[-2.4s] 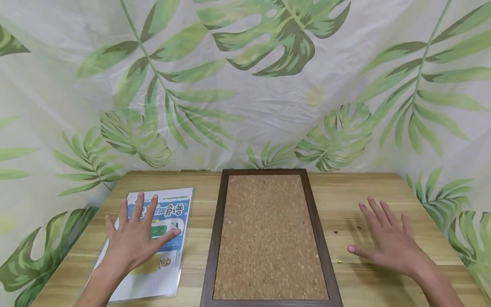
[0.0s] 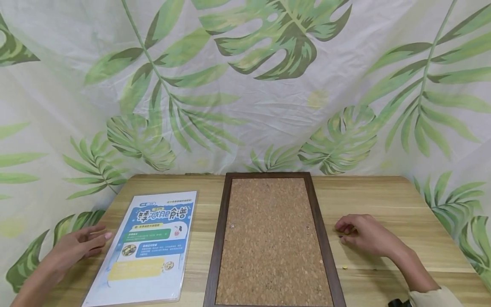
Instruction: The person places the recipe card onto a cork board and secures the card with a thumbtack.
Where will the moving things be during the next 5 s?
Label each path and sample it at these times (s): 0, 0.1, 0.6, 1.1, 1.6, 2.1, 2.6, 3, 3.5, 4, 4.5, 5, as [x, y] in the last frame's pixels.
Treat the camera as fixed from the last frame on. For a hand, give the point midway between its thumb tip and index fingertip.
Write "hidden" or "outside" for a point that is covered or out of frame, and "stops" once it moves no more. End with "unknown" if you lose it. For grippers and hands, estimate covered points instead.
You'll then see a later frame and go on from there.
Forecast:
laminated recipe card: [147, 245] [147, 245] [149, 244] [153, 243] [148, 240] [146, 236] [155, 224] [187, 222] [222, 226] [245, 223] [258, 224] [263, 227]
left hand: [99, 228] [99, 229] [110, 237] [112, 241] [106, 232] [104, 224] [108, 216] [141, 214] [178, 213] [201, 212] [215, 212] [222, 215]
right hand: [328, 233] [327, 234] [327, 234] [327, 235] [328, 236] [330, 231] [327, 222] [322, 218] [316, 213] [311, 209] [305, 207] [295, 207]

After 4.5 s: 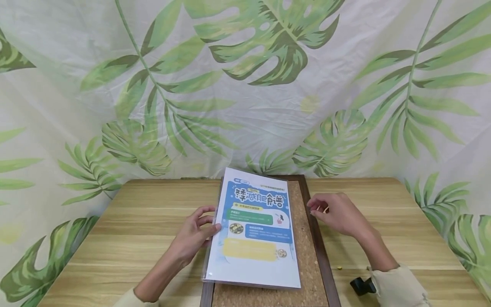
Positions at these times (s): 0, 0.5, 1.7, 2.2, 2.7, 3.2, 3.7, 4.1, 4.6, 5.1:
laminated recipe card: [254, 226] [259, 229] [266, 235] stops
left hand: [211, 216] [218, 218] [222, 224] [225, 229] [224, 227] [225, 228] [225, 229] [225, 229] [224, 226] [224, 225]
right hand: [300, 209] [290, 209] [269, 205] [262, 203] [253, 200] [247, 199] [240, 196] [235, 193] [232, 191] [229, 187]

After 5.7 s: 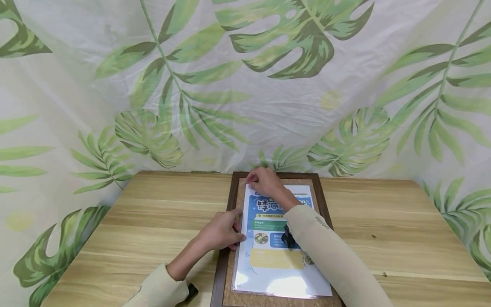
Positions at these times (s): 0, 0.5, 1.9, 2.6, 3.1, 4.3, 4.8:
right hand: [240, 182] [239, 183] [237, 182] [237, 181] [239, 181] [269, 196] [282, 204]

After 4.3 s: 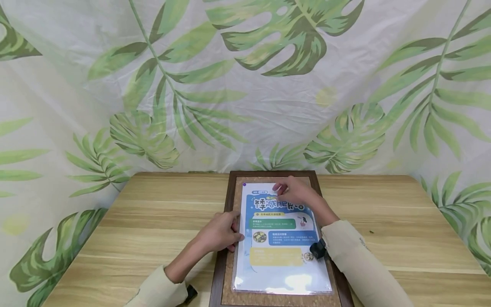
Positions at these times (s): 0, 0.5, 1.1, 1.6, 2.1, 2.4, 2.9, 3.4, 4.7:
right hand: [266, 194] [279, 202] [302, 208] [318, 213] [339, 219] [339, 229] [338, 250] [337, 259] [336, 263]

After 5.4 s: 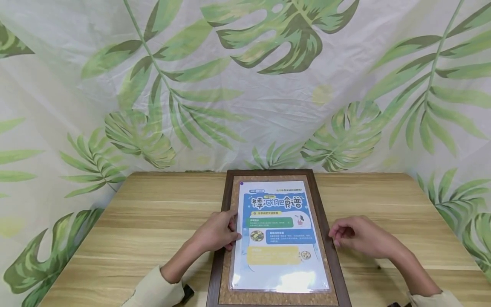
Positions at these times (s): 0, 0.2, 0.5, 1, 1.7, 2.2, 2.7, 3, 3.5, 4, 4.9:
right hand: [323, 240] [318, 233] [310, 224] [302, 212] [292, 201] [292, 193] [293, 184] [292, 181] stops

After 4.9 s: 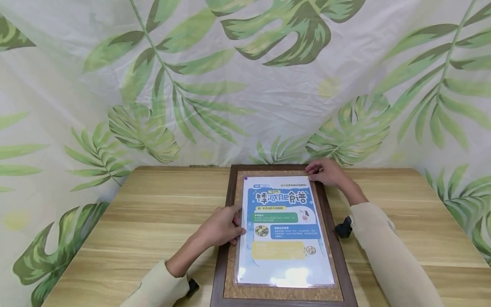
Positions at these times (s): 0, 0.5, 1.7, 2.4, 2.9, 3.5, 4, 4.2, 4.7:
right hand: [298, 174] [309, 176] [348, 188] [355, 208] [360, 218] [365, 233] [357, 235] [352, 235] [340, 235]

